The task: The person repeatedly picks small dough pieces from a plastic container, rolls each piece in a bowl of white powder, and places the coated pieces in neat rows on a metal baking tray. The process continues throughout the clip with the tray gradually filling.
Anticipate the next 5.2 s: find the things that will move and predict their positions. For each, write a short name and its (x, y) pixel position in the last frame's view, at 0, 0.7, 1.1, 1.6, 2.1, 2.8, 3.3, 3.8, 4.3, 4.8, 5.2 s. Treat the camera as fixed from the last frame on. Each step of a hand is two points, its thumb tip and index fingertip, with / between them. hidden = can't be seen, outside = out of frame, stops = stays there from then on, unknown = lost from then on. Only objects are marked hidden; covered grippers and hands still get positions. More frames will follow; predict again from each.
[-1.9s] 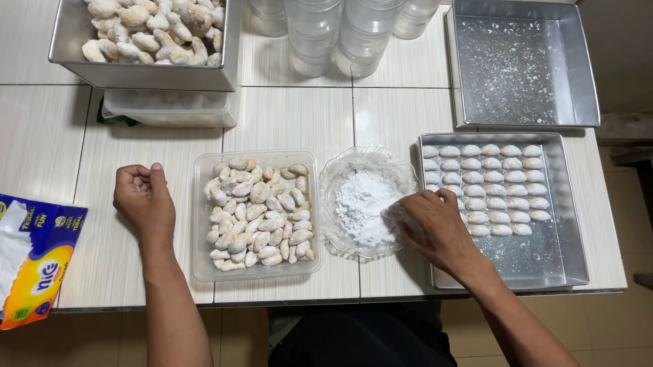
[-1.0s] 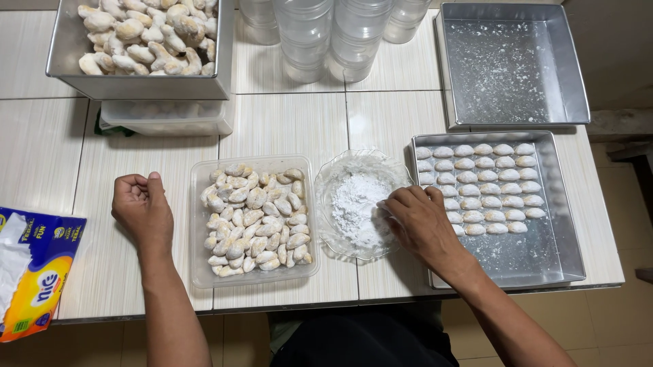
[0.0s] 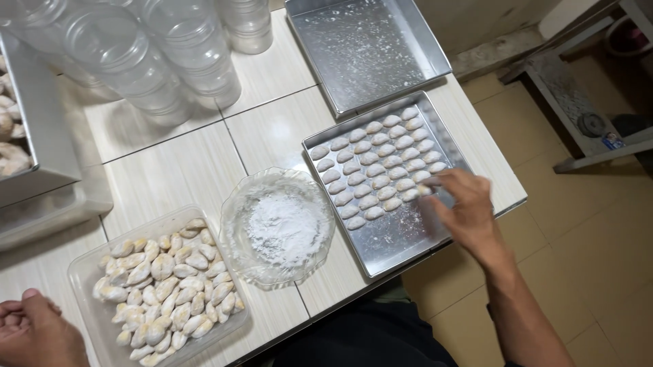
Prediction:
small oval powdered dough piece: (424, 190) (441, 177) stops
small oval powdered dough piece: hidden hidden hidden hidden hidden hidden hidden hidden (169, 242) (290, 231) (285, 238)
left hand: (27, 294)/(28, 305) (29, 290)/(46, 300) (31, 290)/(56, 313) (29, 292)/(40, 304) (27, 293)/(41, 305) (22, 296)/(18, 308) (20, 294)/(17, 308) (13, 296)/(15, 308) (19, 293)/(17, 306) (23, 295)/(20, 308) (26, 295)/(22, 307)
right hand: (422, 191)/(423, 185) (444, 185)/(443, 178) (445, 183)/(448, 179) (452, 181)/(452, 181) (457, 182)/(452, 182) (265, 231)/(265, 230) (150, 257)/(152, 255) (125, 248)/(132, 246) (183, 248)/(175, 239) (309, 237)/(303, 231) (297, 243)/(296, 245)

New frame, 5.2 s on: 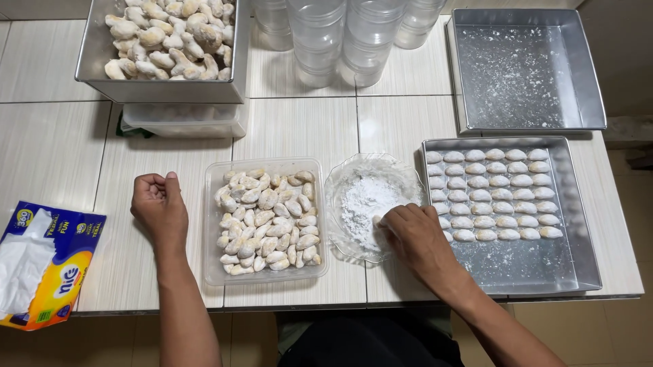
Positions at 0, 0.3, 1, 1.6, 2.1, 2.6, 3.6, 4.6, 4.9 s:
small oval powdered dough piece: (377, 219) (378, 216) (376, 224) (374, 227) (376, 222) (377, 223) (390, 210) (387, 209) (387, 204)
right hand: (387, 229)/(386, 229) (388, 228)/(384, 226) (382, 229)/(380, 230) (381, 231)/(378, 231) (380, 231)/(378, 228) (387, 228)/(387, 225) (397, 214)/(394, 211) (393, 217)/(393, 209) (392, 211)/(394, 206)

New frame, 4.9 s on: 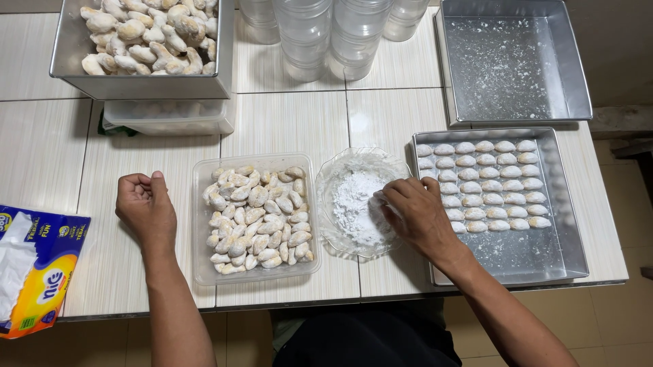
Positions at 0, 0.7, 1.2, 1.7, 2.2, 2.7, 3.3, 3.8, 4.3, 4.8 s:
small oval powdered dough piece: (379, 199) (381, 197) (399, 210) (453, 251) (439, 245) (437, 243) stops
right hand: (383, 205)/(385, 201) (386, 201)/(379, 180) (403, 219)/(400, 201) (454, 264)/(454, 246) (443, 253)/(445, 240) (442, 252)/(445, 240) (441, 251)/(442, 242) (424, 237)/(425, 229) (357, 201)/(353, 194) (286, 183)/(287, 185)

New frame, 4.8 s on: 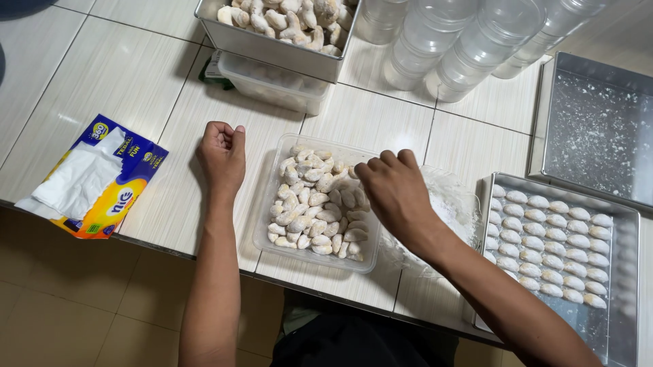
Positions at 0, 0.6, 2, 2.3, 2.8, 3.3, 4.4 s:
small oval powdered dough piece: hidden hidden (423, 249) (431, 240) (419, 242) (419, 242) (436, 236)
right hand: (368, 179)/(368, 181) (362, 189)/(362, 177) (426, 258)/(430, 250) (436, 251)/(439, 241) (427, 253)/(428, 246) (425, 248)/(424, 244) (444, 247)/(443, 239)

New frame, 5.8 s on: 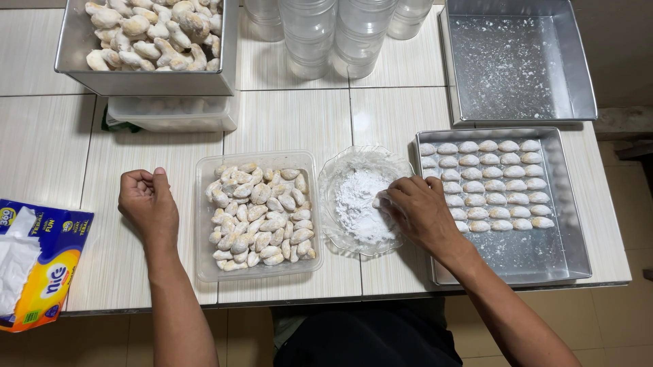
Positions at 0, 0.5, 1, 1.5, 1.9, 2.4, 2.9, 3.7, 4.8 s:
small oval powdered dough piece: (380, 202) (386, 196) (469, 204) (478, 241) (476, 240) (476, 239) (469, 239) (456, 239) (456, 239)
right hand: (389, 207)/(387, 201) (387, 203)/(383, 191) (454, 220)/(463, 200) (467, 254)/(470, 239) (463, 252)/(469, 245) (463, 251)/(468, 243) (434, 237)/(437, 226) (273, 209)/(277, 201) (271, 204)/(269, 200)

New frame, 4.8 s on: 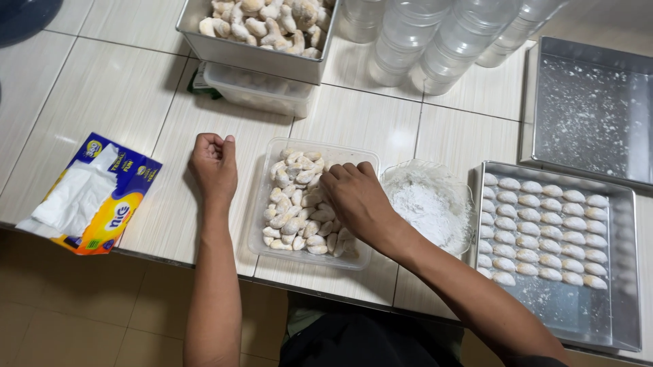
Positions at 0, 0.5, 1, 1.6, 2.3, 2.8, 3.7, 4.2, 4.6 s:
small oval powdered dough piece: hidden (452, 203) (439, 209) (420, 230) (423, 228) (421, 226) (425, 226) (434, 225) (434, 222)
right hand: (332, 195)/(330, 191) (457, 212)/(456, 209) (447, 215)/(445, 214) (428, 238)/(426, 236) (432, 234)/(429, 235) (435, 235)/(431, 231) (437, 236)/(435, 232) (448, 233)/(443, 228) (447, 231)/(445, 227)

